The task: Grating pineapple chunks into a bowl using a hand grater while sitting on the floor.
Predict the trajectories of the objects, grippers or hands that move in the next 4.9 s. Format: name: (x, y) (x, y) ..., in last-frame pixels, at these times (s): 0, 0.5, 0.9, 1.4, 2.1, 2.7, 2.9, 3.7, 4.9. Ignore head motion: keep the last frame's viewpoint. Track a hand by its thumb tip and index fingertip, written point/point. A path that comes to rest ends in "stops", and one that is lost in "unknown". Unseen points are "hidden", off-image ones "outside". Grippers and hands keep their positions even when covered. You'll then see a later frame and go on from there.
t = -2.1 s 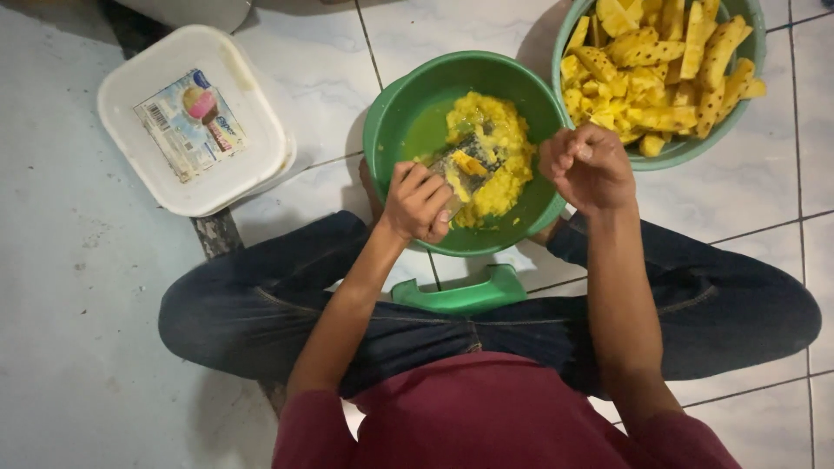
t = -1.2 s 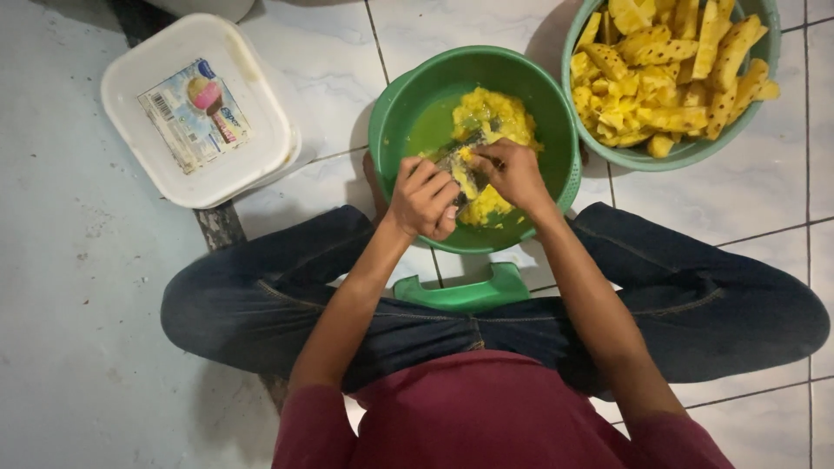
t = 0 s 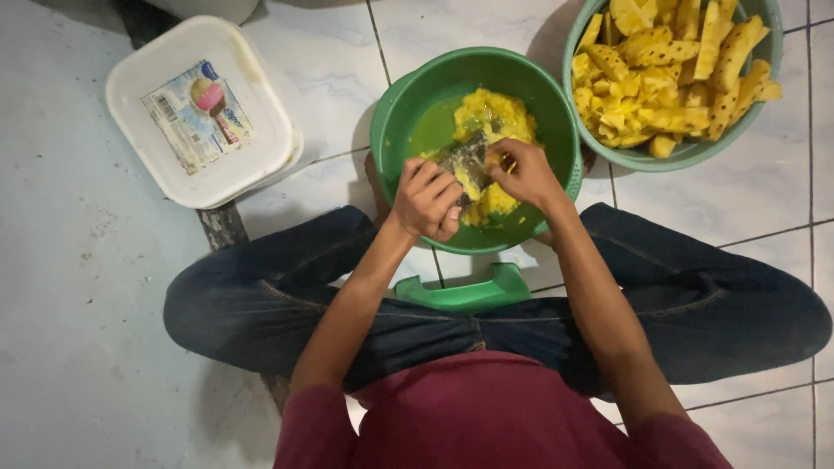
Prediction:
thin pineapple strip: (496, 162) (490, 166) (485, 166) (477, 176) (497, 161) (485, 166) (498, 162) (493, 158) (537, 149)
right hand: (496, 168)/(491, 153) (499, 168)/(494, 155) (492, 165)/(497, 172) (482, 182)/(476, 176) (504, 166)/(497, 160) (484, 171)/(487, 166) (505, 165)/(499, 160) (495, 161)/(491, 158) (541, 137)/(535, 136)

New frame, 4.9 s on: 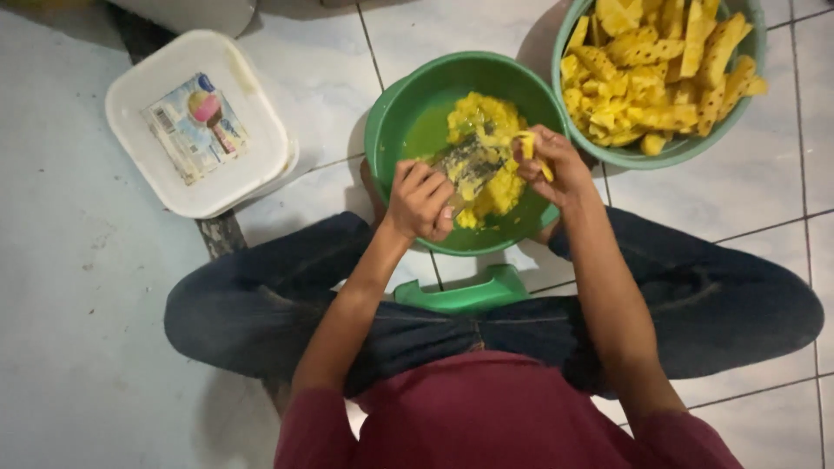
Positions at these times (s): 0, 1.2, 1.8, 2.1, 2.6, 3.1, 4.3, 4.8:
thin pineapple strip: (533, 151) (544, 162) (490, 174) (492, 176) (489, 178) (486, 174) (478, 180) (482, 182)
right hand: (536, 139)/(531, 139) (545, 142)/(538, 139) (489, 172)/(490, 175) (514, 190)/(504, 164) (499, 188)/(492, 168) (488, 179)/(490, 179) (485, 176)/(480, 172) (487, 200)/(480, 191)

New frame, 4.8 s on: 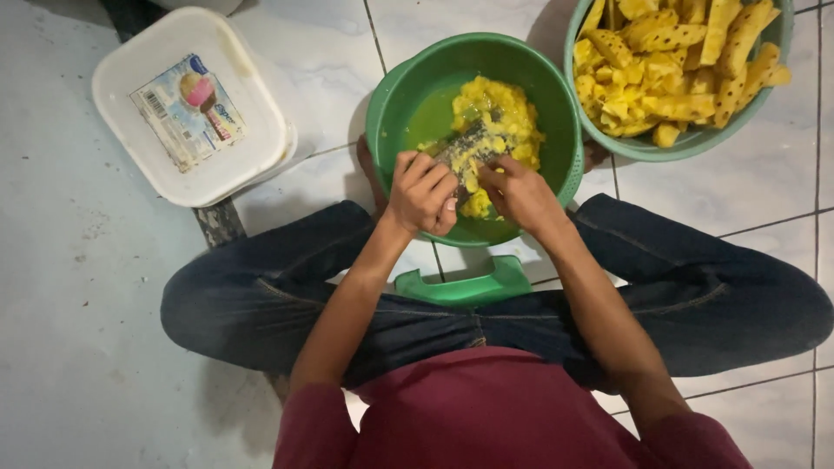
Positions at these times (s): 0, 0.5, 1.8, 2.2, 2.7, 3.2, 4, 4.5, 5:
right hand: (490, 190)/(483, 180) (478, 158)/(481, 157) (482, 168)/(486, 178) (492, 168)/(493, 164) (480, 169)/(480, 174) (496, 171)/(490, 164) (491, 174)/(481, 171) (487, 172)/(482, 167) (490, 173)/(491, 173)

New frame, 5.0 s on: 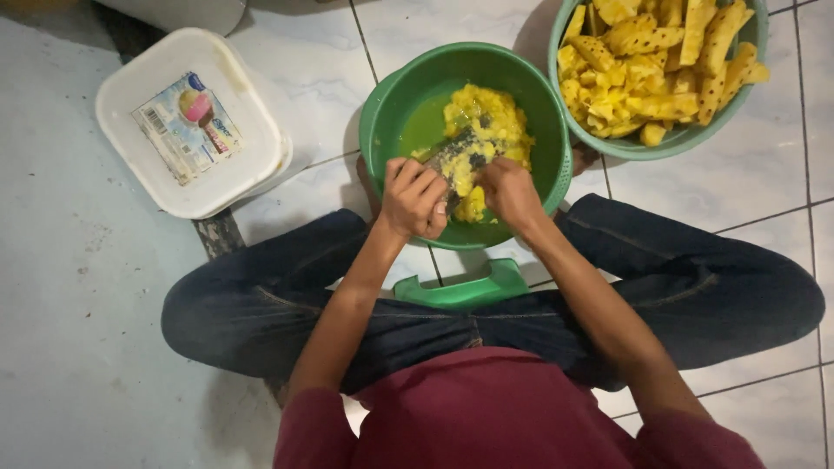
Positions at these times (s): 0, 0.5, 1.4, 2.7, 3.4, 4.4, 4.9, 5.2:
thin pineapple strip: (480, 175) (519, 150) hidden hidden hidden hidden hidden hidden
small pineapple chunk: hidden hidden (643, 141) (476, 168) (472, 174) (454, 174) (449, 173) (484, 162)
right hand: (482, 181)/(483, 181) (517, 151)/(524, 147) (654, 125)/(651, 116) (486, 176)/(487, 164) (482, 181)/(466, 182) (458, 170)/(458, 161) (460, 168)/(458, 160) (494, 157)/(491, 143)

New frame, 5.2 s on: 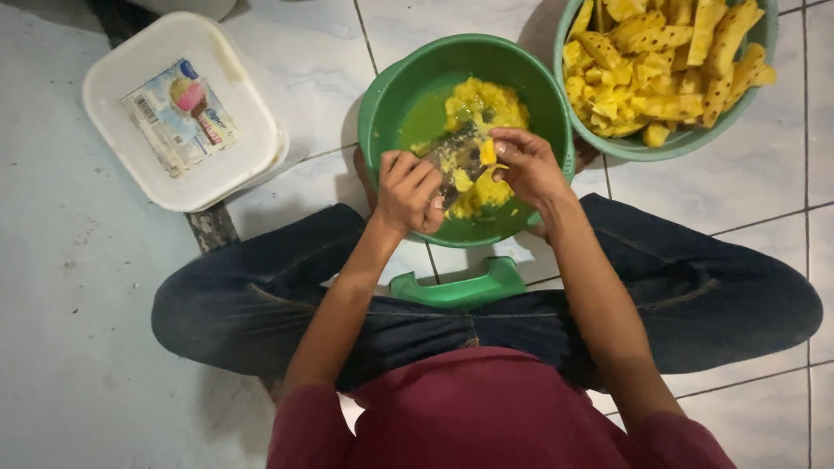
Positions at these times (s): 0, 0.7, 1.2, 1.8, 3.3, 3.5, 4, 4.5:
small pineapple chunk: (487, 152) (506, 160) (465, 175) (466, 169) (542, 121) hidden hidden hidden
right hand: (498, 148)/(495, 133) (514, 156)/(507, 138) (470, 170)/(469, 162) (475, 172)/(468, 160) (552, 126)/(549, 115) (640, 80)/(642, 65) (665, 116)/(672, 95) (666, 130)/(682, 126)

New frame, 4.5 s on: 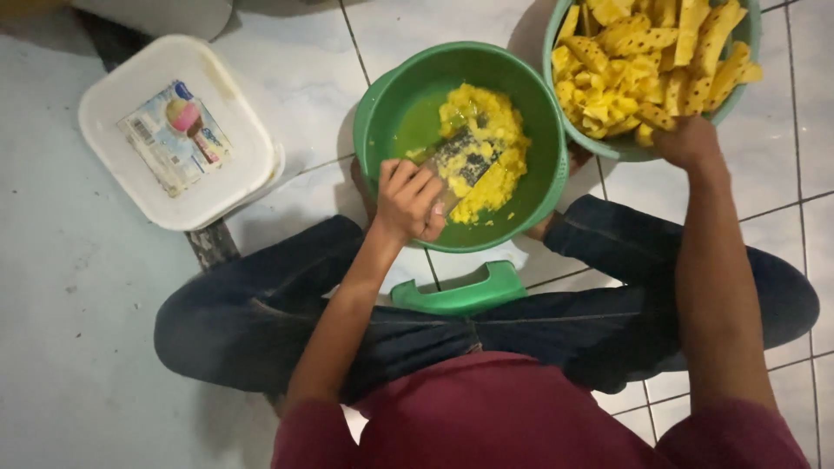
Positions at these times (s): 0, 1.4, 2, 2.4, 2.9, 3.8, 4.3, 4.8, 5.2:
metal hand grater: (456, 164) (458, 166) (456, 167) (457, 167) (454, 168) (448, 175) stops
long pineapple slice: (655, 117) (629, 139) (618, 141) stops
thick pineapple wedge: hidden hidden hidden hidden (645, 119) (463, 160) (451, 166) (478, 156) (478, 168)
right hand: (658, 140)/(673, 136) (646, 128)/(649, 131) (658, 117)/(659, 120) (614, 145)/(636, 117) (652, 124)/(651, 98) (479, 168)/(477, 147) (464, 176)/(462, 156) (484, 161)/(480, 143) (484, 183)/(482, 156)

